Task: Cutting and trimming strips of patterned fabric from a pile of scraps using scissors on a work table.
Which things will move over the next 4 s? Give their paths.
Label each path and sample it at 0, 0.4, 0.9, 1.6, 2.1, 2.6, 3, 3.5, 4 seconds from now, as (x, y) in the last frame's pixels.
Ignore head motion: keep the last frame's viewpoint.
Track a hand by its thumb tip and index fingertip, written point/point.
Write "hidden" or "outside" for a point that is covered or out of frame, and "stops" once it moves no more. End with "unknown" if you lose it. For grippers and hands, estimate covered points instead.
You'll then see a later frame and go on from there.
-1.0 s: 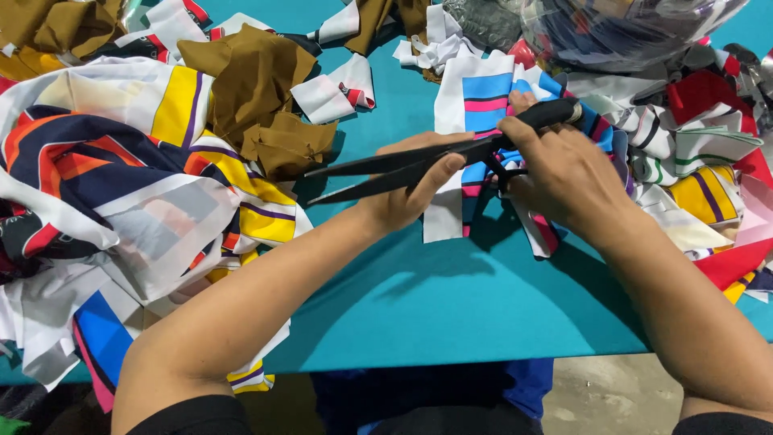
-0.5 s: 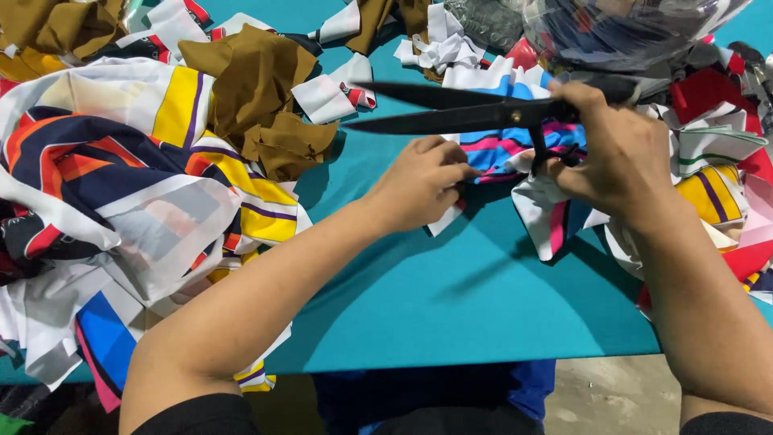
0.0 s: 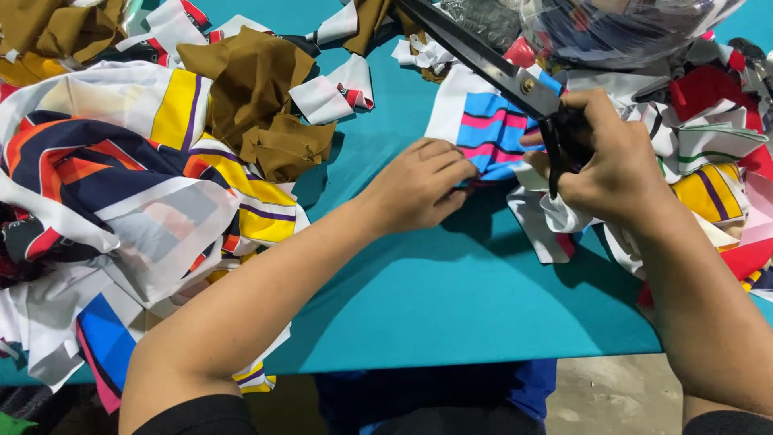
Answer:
large black scissors: (524, 87) (515, 93) (544, 72) (502, 88) (491, 93) (499, 87) (484, 95) (497, 93) (514, 87)
blue and pink striped fabric: (505, 135) (499, 131) (506, 134) (517, 121) stops
left hand: (465, 194)/(474, 173) (491, 205)/(483, 194) (462, 178)/(466, 167) (496, 207)/(495, 200) (471, 208)/(488, 209) (493, 204)/(502, 206) (490, 204)/(502, 187) (495, 209)/(504, 207) (503, 214)/(513, 195)
right hand: (528, 164)/(549, 104) (479, 178)/(516, 129) (505, 159)/(531, 109) (499, 180)/(511, 118) (505, 201)/(506, 117) (502, 195)/(509, 118) (494, 211)/(500, 125) (511, 199)/(511, 118) (499, 181)/(511, 114)

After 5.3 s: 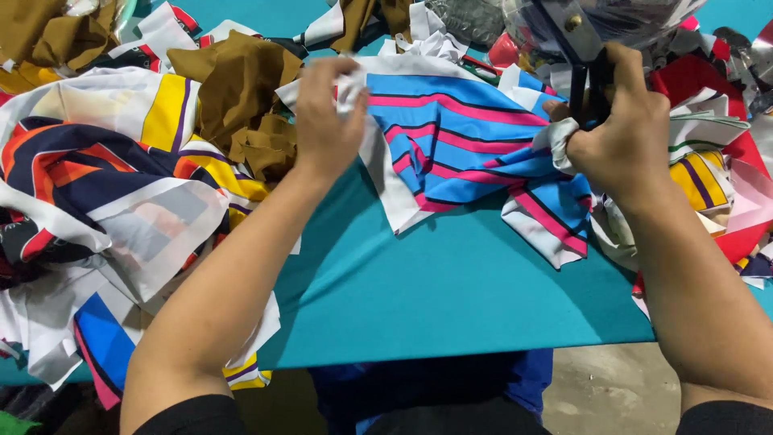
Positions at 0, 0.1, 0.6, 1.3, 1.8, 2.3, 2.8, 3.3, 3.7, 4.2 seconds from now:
large black scissors: (575, 30) (569, 46) (532, 43) (522, 54) (517, 57) (569, 47) (545, 64) (541, 69) (464, 116) (568, 56)
blue and pink striped fabric: (465, 143) (472, 143) (467, 143) (454, 145) (444, 135) (462, 129) (468, 134) (454, 191) (453, 200) (473, 190)
left hand: (367, 85)/(359, 70) (414, 143)/(421, 122) (438, 163)/(459, 152) (464, 241)/(462, 230) (361, 109)/(368, 93) (425, 158)/(423, 150) (475, 217)/(487, 187) (464, 298)/(470, 295) (372, 128)/(355, 125) (412, 109)/(411, 82)
right hand: (553, 112)/(593, 50) (558, 134)/(598, 86) (494, 129)/(527, 74) (470, 125)/(495, 79) (499, 139)/(524, 89) (549, 129)/(582, 64) (530, 146)/(557, 83) (534, 157)/(545, 81) (520, 170)/(507, 109) (549, 112)/(588, 71)

